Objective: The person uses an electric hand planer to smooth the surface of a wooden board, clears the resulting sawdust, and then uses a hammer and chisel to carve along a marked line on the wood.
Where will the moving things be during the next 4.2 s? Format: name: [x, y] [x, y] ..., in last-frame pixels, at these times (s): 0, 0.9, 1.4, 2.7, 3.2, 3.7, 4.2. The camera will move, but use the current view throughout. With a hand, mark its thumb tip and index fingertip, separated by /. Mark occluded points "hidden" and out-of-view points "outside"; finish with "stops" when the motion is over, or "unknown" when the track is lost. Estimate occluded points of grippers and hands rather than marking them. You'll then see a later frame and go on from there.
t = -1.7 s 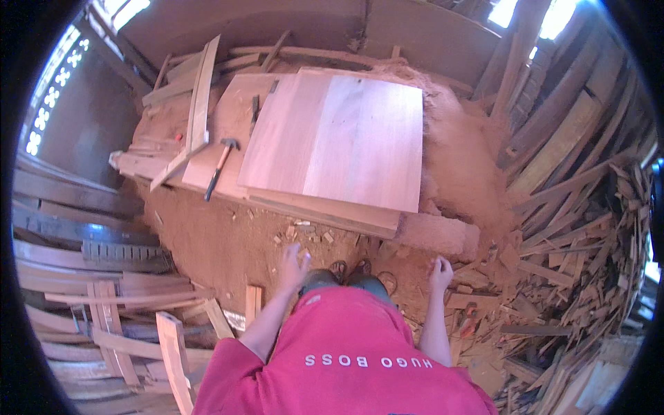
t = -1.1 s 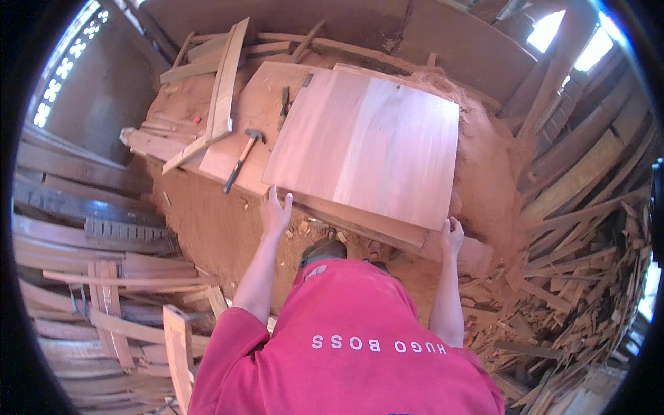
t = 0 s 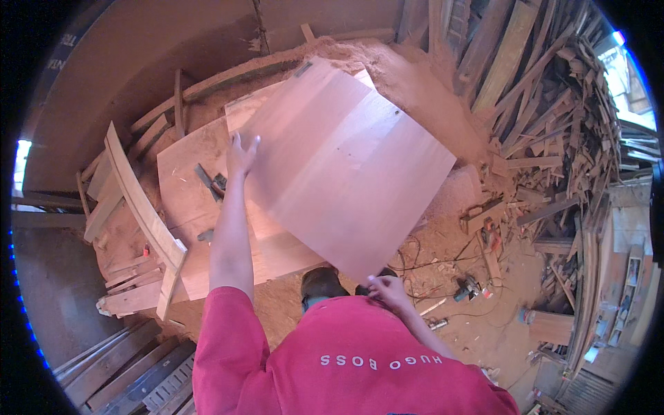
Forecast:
smooth pale wooden panel: [340, 166] [329, 169] [331, 164] [320, 183] [321, 178] [320, 170] [340, 173]
left hand: [256, 140]/[236, 137] [284, 227]/[264, 234] [268, 209]/[246, 215] [268, 222]/[256, 218] [273, 229]/[261, 224] [273, 225]/[251, 227] [306, 212]/[279, 193]
right hand: [373, 278]/[377, 284] [427, 194]/[439, 191] [411, 207]/[427, 200] [406, 199]/[416, 196] [412, 206]/[421, 204] [414, 208]/[425, 204] [425, 236]/[438, 233]

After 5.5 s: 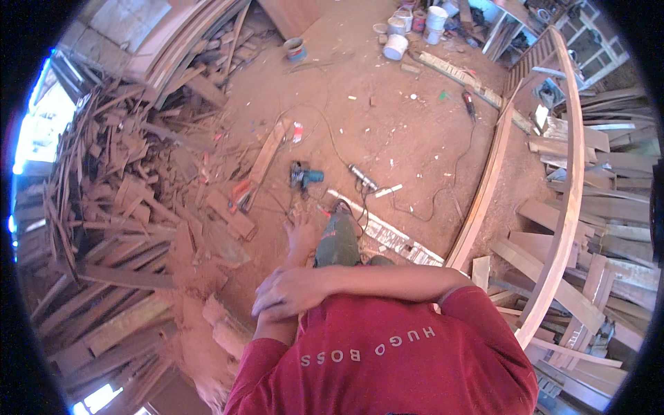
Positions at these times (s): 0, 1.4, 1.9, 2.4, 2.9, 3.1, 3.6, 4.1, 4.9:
wooden plank panel with glue seams: [293, 15] [293, 15] [293, 15] [293, 15] [292, 21] [290, 23] [285, 26] [299, 20] [309, 14]
left hand: [319, 231]/[313, 221] [306, 72]/[302, 79] [297, 45]/[289, 54] [284, 21]/[283, 27] [332, 4]/[334, 11] outside/[323, 5] outside outside [349, 2]/[352, 7]
right hand: [273, 314]/[264, 306] [409, 31]/[411, 34] [374, 27]/[376, 30] outside outside outside outside outside outside

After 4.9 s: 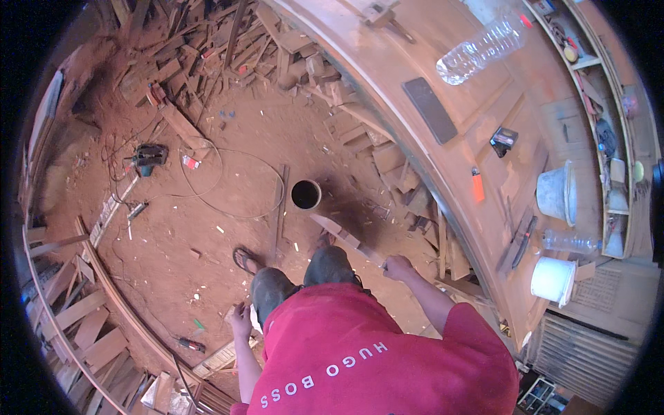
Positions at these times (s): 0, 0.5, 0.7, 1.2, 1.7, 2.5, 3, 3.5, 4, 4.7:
wooden plank panel with glue seams: [351, 239] [269, 268] [222, 281] [155, 279] [94, 241] [47, 195] [36, 151] hidden hidden [45, 118]
left hand: [247, 307]/[243, 304] [184, 273]/[197, 269] [155, 273]/[167, 262] [113, 298]/[118, 295] [55, 259]/[64, 251] unknown
right hand: [387, 275]/[387, 270] [302, 296]/[304, 283] [241, 306]/[239, 290] [135, 278]/[129, 261] [84, 211]/[82, 202] [44, 204]/[45, 192] unknown

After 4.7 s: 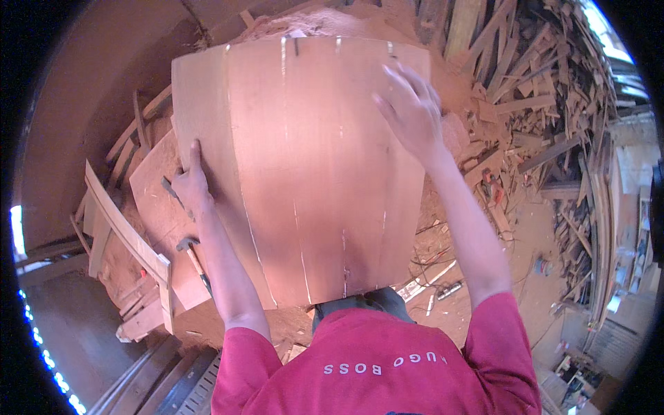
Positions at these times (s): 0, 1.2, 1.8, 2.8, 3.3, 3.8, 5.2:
wooden plank panel with glue seams: [309, 166] [318, 176] [306, 154] [303, 163] [303, 163] [303, 163] [305, 172]
wide metal chisel: [174, 194] [174, 194] [174, 194] [174, 194] [184, 192] [202, 232] [320, 313]
left hand: [196, 141]/[192, 161] [247, 280]/[240, 285] [274, 271]/[246, 277] [207, 234]/[193, 233] [198, 194]/[199, 202] [228, 254]/[224, 240] [213, 205]/[213, 204]
right hand: [384, 104]/[393, 77] [443, 250]/[427, 254] [466, 180]/[467, 176] [437, 278]/[435, 273] [395, 305]/[398, 296] [297, 296]/[300, 281] [340, 330]/[346, 316]

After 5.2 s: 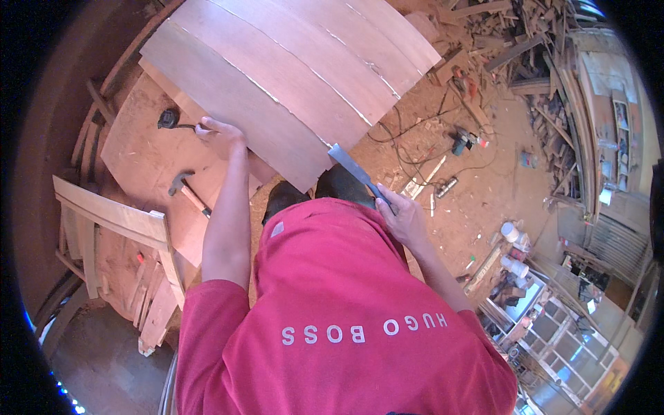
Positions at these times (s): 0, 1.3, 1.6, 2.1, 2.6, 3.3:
wooden plank panel with glue seams: [288, 78] [291, 74] [291, 65] [287, 58] [287, 55] [291, 69]
wide metal chisel: [361, 176] [307, 129] [245, 71] [179, 30] [168, 19] [393, 111]
left hand: [203, 118]/[200, 126] [207, 120]/[203, 125] [210, 119]/[203, 126] [216, 117]/[208, 126] stops
right hand: [380, 203]/[381, 187] [331, 144]/[331, 131] [274, 84]/[276, 78] [196, 30]/[203, 39] [181, 21]/[195, 28] [413, 134]/[413, 122]

